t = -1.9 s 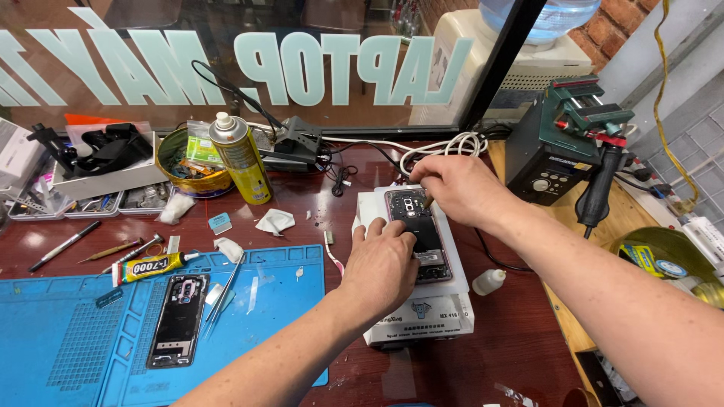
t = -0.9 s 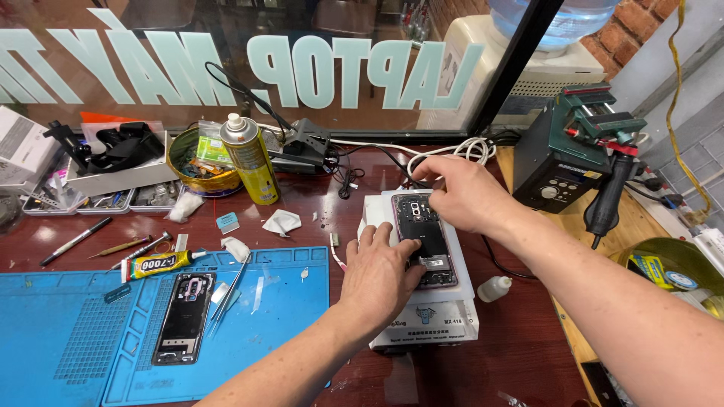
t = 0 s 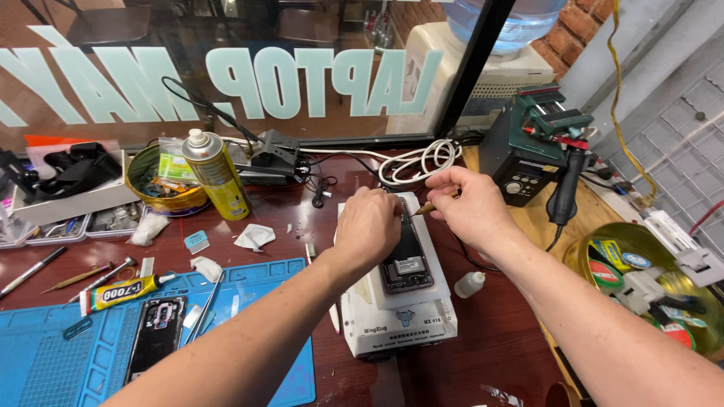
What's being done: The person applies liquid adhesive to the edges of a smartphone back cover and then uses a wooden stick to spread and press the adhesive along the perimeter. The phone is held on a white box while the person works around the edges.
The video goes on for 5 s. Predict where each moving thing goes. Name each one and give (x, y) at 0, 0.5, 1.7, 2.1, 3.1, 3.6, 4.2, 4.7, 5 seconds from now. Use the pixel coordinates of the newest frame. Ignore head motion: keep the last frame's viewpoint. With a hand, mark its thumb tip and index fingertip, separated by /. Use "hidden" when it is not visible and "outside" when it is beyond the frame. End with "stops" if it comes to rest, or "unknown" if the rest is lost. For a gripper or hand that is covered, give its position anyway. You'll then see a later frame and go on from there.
thin wooden stick: (425, 208) (469, 221) (459, 215) (430, 206) (427, 205) (425, 206) (427, 199) (428, 193) (447, 224)
left hand: (393, 216)/(397, 217) (401, 217)/(400, 215) (390, 202)/(389, 202) (400, 248)/(371, 204) (399, 251)/(380, 204) (400, 250)/(376, 203) (399, 252)/(379, 208) (390, 218)/(402, 186) (401, 222)/(418, 203)
right hand: (433, 196)/(427, 187) (476, 210)/(469, 198) (462, 209)/(455, 193) (429, 200)/(424, 184) (428, 197)/(424, 180) (427, 199)/(422, 179) (410, 195)/(397, 188) (428, 189)/(421, 177) (448, 216)/(440, 204)

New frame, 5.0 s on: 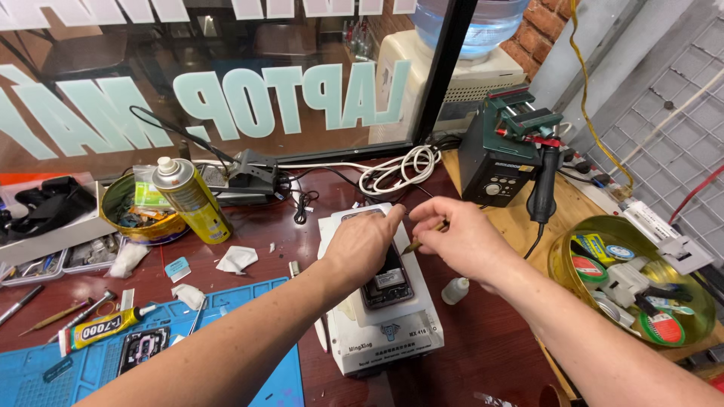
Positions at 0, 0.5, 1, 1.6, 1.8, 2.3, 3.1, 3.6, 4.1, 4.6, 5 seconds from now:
thin wooden stick: (421, 239) (420, 249) (418, 252) (413, 250) (412, 245) (403, 211) (377, 217) hidden hidden hidden hidden
left hand: (377, 239)/(392, 219) (380, 237)/(397, 213) (382, 239)/(392, 222) (334, 210)/(328, 174) (318, 235)/(307, 203) (316, 248)/(314, 234) (358, 255)/(326, 228) (357, 255)/(329, 240) (354, 246)/(344, 238) stops
right hand: (421, 230)/(413, 218) (417, 243)/(408, 231) (416, 244)/(409, 234) (419, 244)/(412, 237) (412, 237)/(408, 228) (403, 203)/(398, 190) (377, 214)/(368, 196) (348, 210)/(348, 204) (352, 213)/(332, 213) (363, 206)/(345, 203) (364, 210)/(346, 206)

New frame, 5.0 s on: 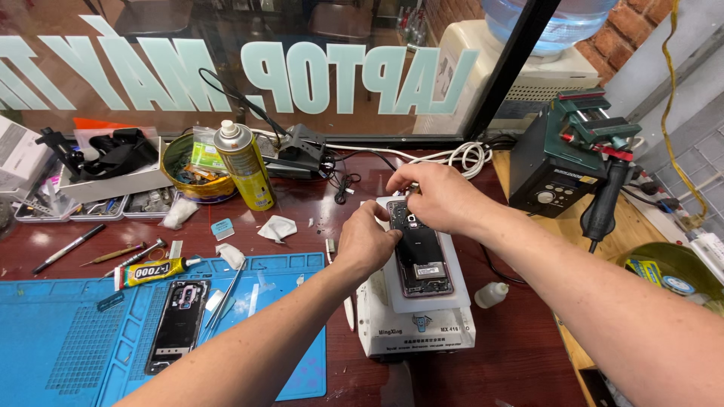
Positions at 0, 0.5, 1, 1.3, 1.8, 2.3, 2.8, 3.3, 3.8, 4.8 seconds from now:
thin wooden stick: hidden (428, 195) (477, 207) (476, 214) (460, 233) (445, 235) (446, 235) (447, 234) (448, 229) (450, 219)
left hand: (398, 234)/(383, 220) (391, 223)/(404, 212) (404, 235)/(407, 233) (407, 226)/(413, 223) (402, 227)/(413, 205) (403, 222)/(408, 204) (392, 218)/(409, 194) (404, 228)/(408, 223) (405, 222)/(420, 204) (382, 209)/(381, 194)
right hand: (413, 195)/(394, 189) (432, 185)/(423, 175) (480, 201)/(474, 191) (480, 206)/(475, 198) (458, 224)/(453, 218) (449, 226)/(440, 216) (448, 227)/(439, 216) (450, 227)/(440, 218) (450, 229)/(441, 218) (449, 214)/(443, 204)

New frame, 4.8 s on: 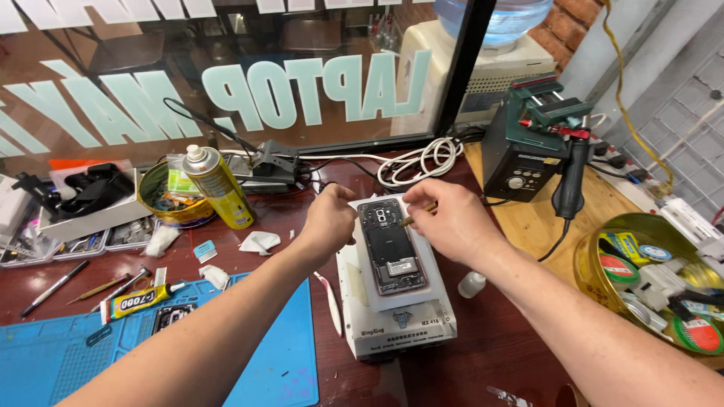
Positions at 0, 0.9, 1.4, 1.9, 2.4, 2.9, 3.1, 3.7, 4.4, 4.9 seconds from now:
thin wooden stick: (415, 216) (372, 205) hidden hidden hidden (363, 204) (366, 198) (389, 204) (416, 211) (416, 209)
left hand: (354, 213)/(351, 199) (369, 236)/(351, 211) (367, 235)/(349, 212) (369, 235)/(351, 214) (368, 236)/(350, 213) (366, 235)/(349, 212) (364, 230)/(351, 213) (366, 229)/(370, 224) (365, 220)/(373, 199) (340, 233)/(340, 213)
right hand: (412, 211)/(407, 202) (373, 196)/(368, 187) (358, 197)/(347, 189) (337, 193)/(326, 192) (353, 189)/(335, 184) (363, 198)/(353, 191) (369, 193)/(354, 188) (397, 215)/(390, 211) (416, 202)/(408, 190) (414, 200)/(409, 189)

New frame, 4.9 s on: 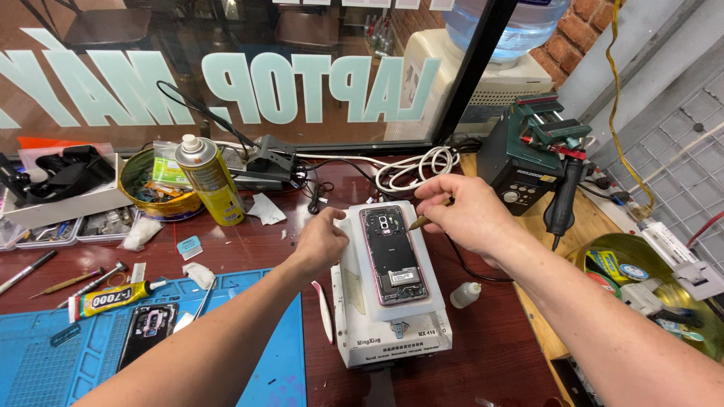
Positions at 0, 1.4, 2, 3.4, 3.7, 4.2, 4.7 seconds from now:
thin wooden stick: (424, 219) (377, 201) hidden hidden hidden hidden (370, 197)
left hand: (340, 237)/(340, 217) (366, 228)/(349, 204) (367, 228)/(362, 209) stops
right hand: (423, 210)/(417, 198) (379, 192)/(372, 178) (361, 183)/(355, 175) (353, 193)/(340, 184) (353, 186)/(342, 182) (357, 187)/(341, 182) (375, 188)/(361, 180)

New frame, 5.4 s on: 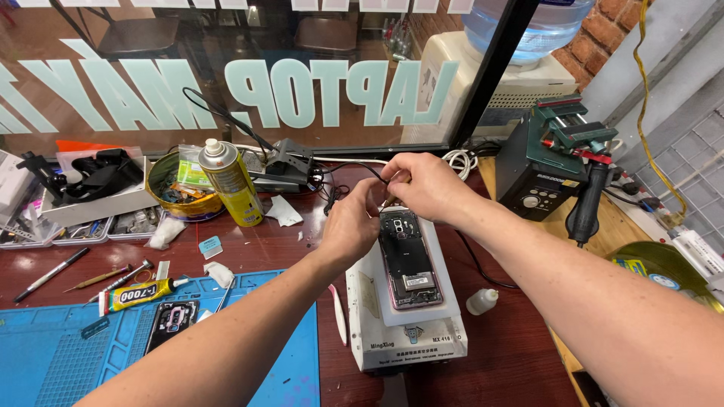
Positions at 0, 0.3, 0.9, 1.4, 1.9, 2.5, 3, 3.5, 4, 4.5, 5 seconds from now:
thin wooden stick: (390, 198) (403, 193) (406, 200) (404, 200) (401, 200) (389, 205) (390, 201) (393, 201) (394, 204) (426, 200) (450, 203)
left hand: (372, 221)/(375, 184) (364, 208)/(368, 186) (338, 238)/(335, 213) (357, 238)/(360, 215) (360, 246)/(364, 217) (349, 242)/(348, 213) (377, 227)/(370, 209) (378, 229)/(368, 206) (378, 228)/(368, 205) (384, 217)/(400, 195) (397, 218)/(406, 210)
right hand: (392, 188)/(385, 182) (403, 184)/(399, 177) (409, 191)/(402, 182) (397, 192)/(397, 185) (397, 184)/(395, 179) (385, 188)/(375, 181) (385, 184)/(370, 182) (391, 188)/(372, 180) (392, 188)/(381, 183) (427, 188)/(421, 180) (454, 193)/(451, 185)

